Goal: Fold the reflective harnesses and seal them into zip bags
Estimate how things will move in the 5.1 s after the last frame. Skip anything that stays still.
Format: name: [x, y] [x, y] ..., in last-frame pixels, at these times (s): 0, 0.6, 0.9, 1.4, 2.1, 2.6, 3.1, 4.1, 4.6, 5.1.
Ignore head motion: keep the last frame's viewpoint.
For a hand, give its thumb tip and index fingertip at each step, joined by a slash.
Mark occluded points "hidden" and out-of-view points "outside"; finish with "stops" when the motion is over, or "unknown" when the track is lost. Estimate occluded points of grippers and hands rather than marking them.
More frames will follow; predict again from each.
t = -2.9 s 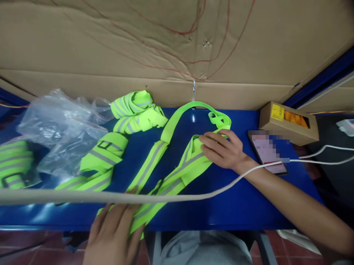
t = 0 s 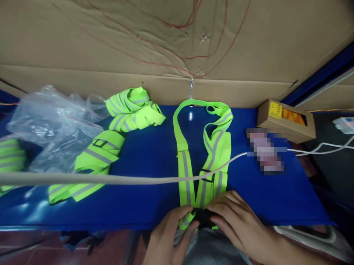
neon green reflective harness: [204, 166] [201, 168] [200, 169] [200, 165] [209, 170] [213, 170] [212, 177] [198, 182] [193, 174] [189, 185]
left hand: [191, 224]/[189, 209] [189, 229]/[193, 214] [194, 222]/[194, 215] [190, 210]/[187, 191] [192, 219]/[196, 202] [200, 196]/[201, 189] [205, 207]/[204, 202] [199, 148]/[207, 144] [185, 132]/[190, 129] [192, 150]/[200, 142]
right hand: [215, 219]/[207, 212] [214, 235]/[207, 210] [216, 219]/[215, 211] [211, 204]/[208, 197] [221, 221]/[218, 206] [218, 214]/[216, 191] [221, 208]/[224, 200] [213, 200]/[199, 194] [213, 197]/[199, 192] [213, 197]/[199, 193]

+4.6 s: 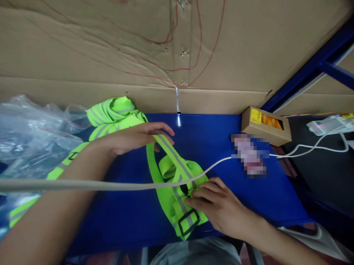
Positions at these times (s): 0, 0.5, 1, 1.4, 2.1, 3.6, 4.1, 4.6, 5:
neon green reflective harness: [178, 184] [174, 196] [175, 194] [172, 197] [177, 194] [177, 191] [176, 203] [177, 193] [179, 186]
left hand: [169, 141]/[176, 138] [176, 160]/[186, 151] [168, 164]/[181, 161] [156, 182]/[171, 169] [172, 167]/[181, 159] [171, 147]/[181, 147] [193, 173]/[197, 158] [186, 162]/[193, 155] [182, 219]/[197, 194]
right hand: [199, 206]/[185, 203] [199, 207]/[185, 203] [198, 206]/[185, 202] [198, 207]/[184, 202] [199, 206]/[185, 203] [199, 212]/[182, 206] [193, 230]/[183, 208] [190, 230]/[176, 216] [190, 223]/[180, 218]

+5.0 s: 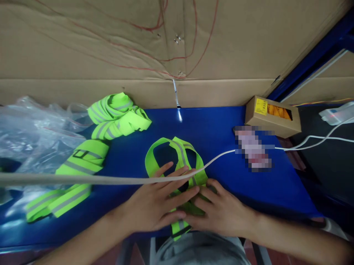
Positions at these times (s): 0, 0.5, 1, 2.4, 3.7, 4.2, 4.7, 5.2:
neon green reflective harness: [180, 180] [187, 184] [181, 179] [181, 169] [186, 155] [182, 156] [180, 149] [187, 155]
left hand: [183, 213]/[197, 189] [194, 182]/[208, 172] [193, 174]/[204, 164] [184, 211]/[184, 171] [182, 167]/[182, 154] [182, 163]/[181, 145] [189, 151]/[178, 133] [188, 138]/[186, 139]
right hand: [191, 217]/[181, 212] [190, 220]/[180, 214] [182, 208]/[192, 204] [173, 203]/[177, 174] [181, 170]/[175, 139] [181, 170]/[176, 149] [182, 158]/[176, 136] [184, 164]/[179, 149]

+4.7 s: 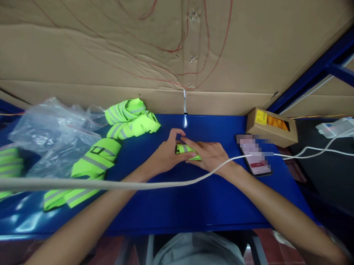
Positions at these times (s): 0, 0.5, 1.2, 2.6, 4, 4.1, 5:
neon green reflective harness: [187, 152] [193, 157] [199, 152] [203, 151] [178, 139] [177, 139] [172, 136]
clear plastic zip bag: [62, 155] [62, 155] [62, 153] [175, 135] [176, 137] [175, 137] [173, 135]
left hand: [195, 154]/[186, 137] [197, 141]/[193, 143] [82, 139]/[77, 130] [193, 164]/[201, 159] [197, 150]/[197, 139] [195, 151]/[198, 142] [197, 154]/[197, 145]
right hand: [188, 161]/[183, 140] [190, 166]/[185, 152] [195, 157]/[194, 142] [197, 156]/[198, 142] [199, 148]/[202, 134] [196, 151]/[197, 141] [196, 155]/[200, 148]

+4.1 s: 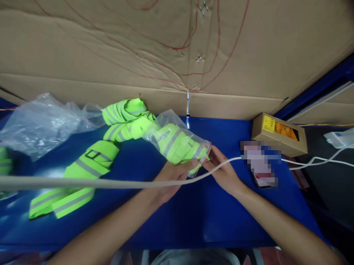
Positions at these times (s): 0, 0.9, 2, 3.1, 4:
neon green reflective harness: [179, 146] [173, 142] [176, 194] [185, 203] [187, 203]
clear plastic zip bag: [177, 143] [177, 141] [181, 194] [190, 198] [188, 192]
left hand: [199, 161]/[202, 149] [201, 164]/[200, 153] [195, 165]/[184, 166] [202, 169]/[195, 168] [201, 169]/[200, 173]
right hand: [199, 161]/[201, 148] [200, 166]/[203, 156] [200, 174]/[199, 162] [203, 177]/[202, 172] [204, 174]/[200, 176]

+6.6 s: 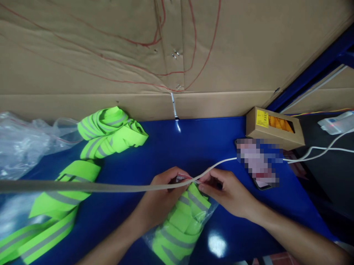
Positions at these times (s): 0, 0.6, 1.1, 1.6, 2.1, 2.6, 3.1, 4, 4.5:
neon green reflective harness: [180, 225] [180, 225] [178, 227] [173, 213] [176, 217] [179, 220] [182, 222] [183, 227] [184, 222]
clear plastic zip bag: [179, 222] [178, 221] [176, 222] [171, 210] [174, 213] [177, 216] [178, 218] [179, 224] [181, 218]
left hand: [192, 180]/[191, 185] [194, 184]/[190, 189] [193, 184]/[189, 191] [181, 167]/[183, 174] [185, 172]/[186, 175] [188, 179]/[189, 178] [191, 182]/[194, 182] [194, 185]/[195, 190] [190, 180]/[188, 184]
right hand: [199, 186]/[199, 188] [198, 190]/[197, 191] [197, 189]/[201, 194] [204, 176]/[205, 181] [201, 177]/[203, 180] [203, 183]/[202, 182] [204, 186]/[203, 189] [199, 190]/[201, 193] [202, 185]/[203, 188]

